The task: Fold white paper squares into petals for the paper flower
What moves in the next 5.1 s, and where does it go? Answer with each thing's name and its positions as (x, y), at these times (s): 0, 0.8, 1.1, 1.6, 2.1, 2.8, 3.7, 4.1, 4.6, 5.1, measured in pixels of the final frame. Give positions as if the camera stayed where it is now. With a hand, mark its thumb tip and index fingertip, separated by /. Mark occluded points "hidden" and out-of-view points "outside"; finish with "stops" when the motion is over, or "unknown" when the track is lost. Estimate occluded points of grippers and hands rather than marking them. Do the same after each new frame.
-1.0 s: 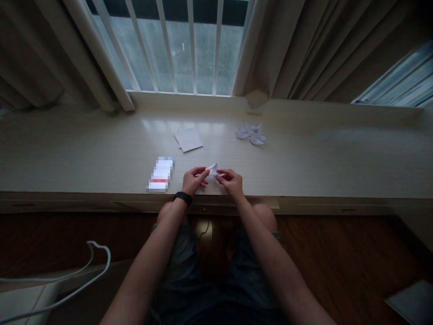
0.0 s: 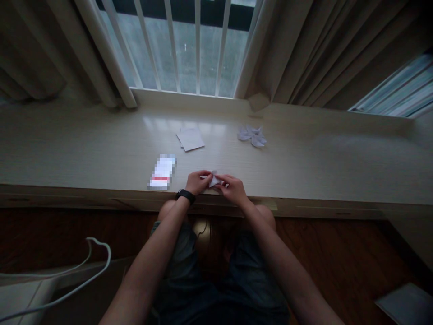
left hand: (213, 176)/(213, 175) (215, 177)/(215, 176) (216, 177)/(213, 174) (214, 176)/(213, 172) (215, 177)/(214, 177) (215, 179)/(215, 172) (215, 183)/(216, 180) (214, 183)/(216, 178) (213, 187)/(216, 181) (213, 187)/(213, 181)
right hand: (217, 186)/(214, 175) (224, 187)/(214, 178) (219, 175)/(221, 173) (219, 178)/(221, 167) (217, 175)/(218, 172) (222, 174)/(224, 176) (220, 187)/(215, 178) (218, 194)/(214, 182) (215, 192)/(214, 181) (220, 189)/(218, 183)

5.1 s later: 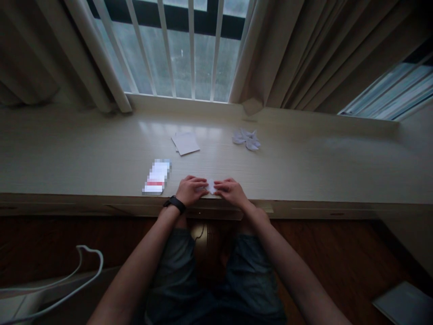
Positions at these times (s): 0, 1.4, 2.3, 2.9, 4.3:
folded white paper square: (211, 187) (212, 183) (213, 180) (213, 177) (212, 181)
left hand: (208, 191)/(209, 185) (209, 188)/(210, 187) (213, 178)/(213, 178) (213, 179)/(212, 173) (213, 176)/(211, 175)
right hand: (215, 192)/(213, 187) (218, 186)/(217, 183) (218, 180)/(218, 177) (218, 178)/(218, 178) (215, 176)/(217, 180)

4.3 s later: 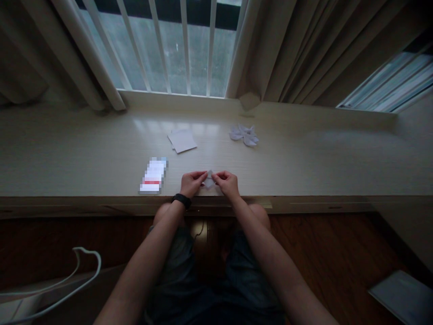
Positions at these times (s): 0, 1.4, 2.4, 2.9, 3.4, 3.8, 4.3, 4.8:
left hand: (210, 174)/(208, 173) (209, 174)/(207, 174) (207, 177)/(205, 174) (210, 180)/(207, 179) (211, 183)/(209, 175) (211, 184)/(210, 175) (209, 179)/(208, 176) (206, 175)/(204, 173)

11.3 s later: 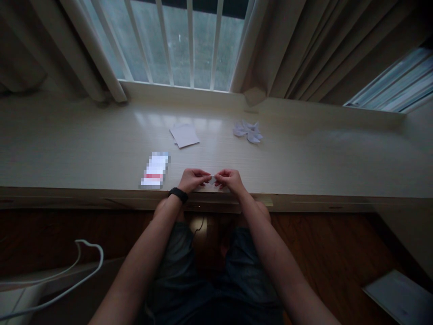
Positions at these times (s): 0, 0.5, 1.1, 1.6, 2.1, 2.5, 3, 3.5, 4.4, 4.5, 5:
folded white paper square: (212, 180) (212, 180) (212, 179) (211, 179) (211, 178) (213, 178) (213, 178) (210, 178) (209, 170) stops
left hand: (213, 178)/(210, 176) (212, 179)/(211, 178) (212, 178)/(210, 181) (210, 175)/(209, 180) (211, 175)/(209, 178) (212, 175)/(210, 177) (211, 174)/(210, 177) (209, 174)/(205, 179) (209, 170)/(206, 171) (207, 167)/(205, 169) (210, 171)/(208, 170)
right hand: (215, 176)/(217, 178) (213, 176)/(217, 178) (213, 175)/(215, 177) (214, 174)/(215, 177) (213, 175)/(215, 176) (216, 175)/(221, 179) (217, 170)/(218, 177) (214, 173)/(215, 176) (213, 171)/(214, 173) (212, 170)/(213, 169) (208, 168)/(211, 172)

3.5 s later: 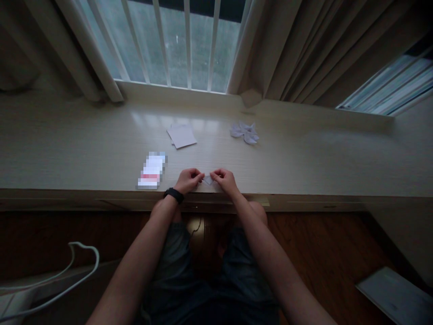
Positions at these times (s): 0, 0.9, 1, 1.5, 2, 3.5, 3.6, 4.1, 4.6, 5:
folded white paper square: (207, 179) (206, 171) stops
left hand: (206, 174)/(202, 179) (206, 170)/(204, 172) (205, 168)/(202, 170) (207, 172)/(205, 171) (207, 172)/(206, 173) (207, 173)/(206, 175) stops

